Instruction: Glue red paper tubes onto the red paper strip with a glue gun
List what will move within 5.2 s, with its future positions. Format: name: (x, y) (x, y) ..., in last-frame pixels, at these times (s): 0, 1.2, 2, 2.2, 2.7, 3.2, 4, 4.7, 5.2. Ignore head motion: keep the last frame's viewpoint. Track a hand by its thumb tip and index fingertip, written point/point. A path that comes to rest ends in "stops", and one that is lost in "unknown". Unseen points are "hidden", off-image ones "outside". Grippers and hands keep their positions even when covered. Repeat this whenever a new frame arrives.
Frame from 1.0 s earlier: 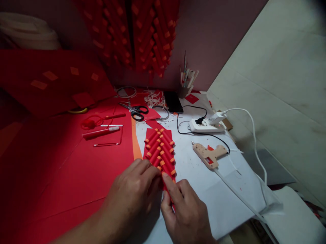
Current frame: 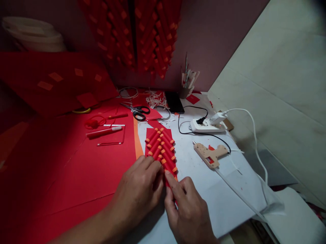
left hand: (158, 173)/(160, 180) (161, 173)/(163, 178) (158, 169)/(162, 170) (160, 172)/(164, 174) (162, 170)/(164, 176) (166, 181)/(170, 176) (169, 207)/(173, 187) (168, 204)/(173, 186) (158, 179)/(167, 170)
right hand: (172, 190)/(166, 173) (172, 191)/(169, 173) (174, 190)/(168, 174) (174, 189)/(168, 174) (173, 190)/(168, 174) (175, 191)/(171, 174) (177, 194)/(171, 176) (178, 196)/(171, 176) (186, 191)/(180, 174)

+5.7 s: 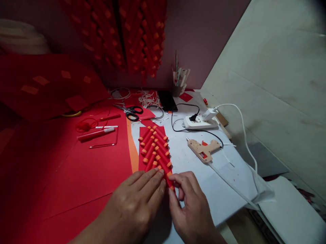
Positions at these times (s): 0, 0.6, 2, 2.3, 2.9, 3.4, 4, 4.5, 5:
red paper strip with orange-tipped tubes: (155, 161) (155, 156) (156, 165) (156, 165) (155, 166) (109, 175) (85, 174) (97, 168) (98, 172)
left hand: (159, 194)/(168, 185) (158, 190)/(165, 179) (132, 145)/(134, 149) (138, 150)/(139, 153) (162, 172)/(161, 162) (125, 194)/(124, 158) (96, 199)/(105, 167) (109, 192)/(114, 165) (109, 186)/(116, 162)
right hand: (174, 191)/(168, 179) (171, 191)/(163, 171) (186, 162)/(178, 153) (186, 155)/(177, 150) (177, 163)/(168, 153) (134, 201)/(137, 156) (93, 195)/(106, 162) (104, 187)/(113, 159) (113, 176)/(110, 158)

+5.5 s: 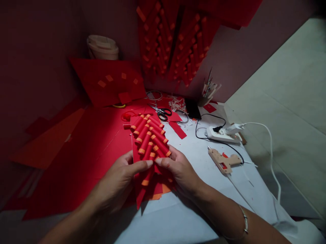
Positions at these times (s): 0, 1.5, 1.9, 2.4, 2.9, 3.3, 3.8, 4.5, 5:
red paper strip with orange-tipped tubes: (151, 150) (147, 152) (140, 153) (141, 153) (141, 154) (141, 154) (147, 159) (147, 159) (140, 152)
left hand: (157, 165)/(156, 150) (157, 168)/(151, 153) (140, 154)/(137, 133) (140, 148)/(138, 135) (142, 151)/(140, 135) (142, 151)/(139, 135) (149, 158)/(146, 139) (148, 158)/(145, 139) (141, 154)/(135, 137)
right hand: (156, 161)/(153, 147) (150, 166)/(149, 151) (148, 177)/(145, 156) (146, 175)/(145, 154) (146, 172)/(144, 152) (147, 171)/(145, 152) (151, 161)/(150, 153) (156, 155)/(152, 152) (155, 157)/(149, 158)

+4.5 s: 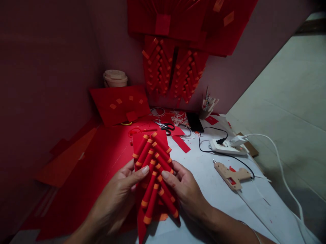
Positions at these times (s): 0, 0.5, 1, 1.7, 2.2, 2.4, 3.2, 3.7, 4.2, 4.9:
red paper strip with orange-tipped tubes: (154, 174) (147, 168) (147, 167) (147, 168) (147, 170) (146, 171) (153, 177) (163, 168) stops
left hand: (155, 173)/(152, 155) (148, 170)/(143, 153) (145, 168)/(138, 160) (150, 169)/(136, 163) (150, 167)/(140, 164) (151, 167)/(143, 162) (158, 173)/(153, 162) (168, 187)/(160, 166) (168, 189)/(159, 166) (173, 193)/(162, 168)
right hand: (162, 170)/(158, 167) (161, 172)/(156, 173) (162, 170)/(156, 171) (161, 171)/(157, 174) (160, 173)/(158, 177) (159, 174)/(158, 177) (160, 174)/(158, 167) (171, 163)/(168, 157) (170, 168)/(166, 155) (168, 171)/(167, 159)

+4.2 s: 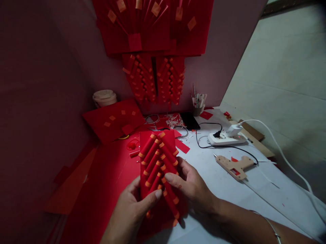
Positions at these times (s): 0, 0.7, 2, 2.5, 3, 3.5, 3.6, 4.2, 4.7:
red paper strip with orange-tipped tubes: (160, 174) (160, 174) (160, 175) (168, 160) (167, 158) (162, 160) (162, 160) (161, 164) (160, 165)
left hand: (169, 195)/(159, 173) (174, 198)/(162, 176) (169, 193)/(160, 178) (151, 178)/(155, 165) (175, 194)/(171, 179) (178, 196)/(173, 183) (177, 196)/(172, 182) (175, 196)/(168, 180) (169, 193)/(170, 184)
right hand: (166, 174)/(163, 161) (165, 177)/(164, 166) (165, 180)/(163, 165) (175, 158)/(172, 155) (175, 161)/(171, 152) (170, 170)/(167, 157) (170, 170)/(167, 157) (169, 172)/(165, 158) (168, 175)/(165, 162)

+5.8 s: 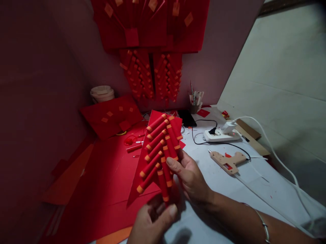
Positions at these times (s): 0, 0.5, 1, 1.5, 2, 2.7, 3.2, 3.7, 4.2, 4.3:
red paper strip with orange-tipped tubes: (159, 153) (156, 163) (159, 156) (160, 155) (156, 152) (162, 147) (164, 146) (165, 144) (166, 139) (168, 137)
right hand: (167, 159)/(164, 149) (163, 161)/(159, 155) (162, 154)/(159, 150) (159, 158)/(157, 153) (157, 160)/(157, 155) (162, 153)/(162, 147) (163, 153)/(163, 146) (165, 151)/(165, 146) (168, 150)/(167, 141) (169, 148)/(169, 139)

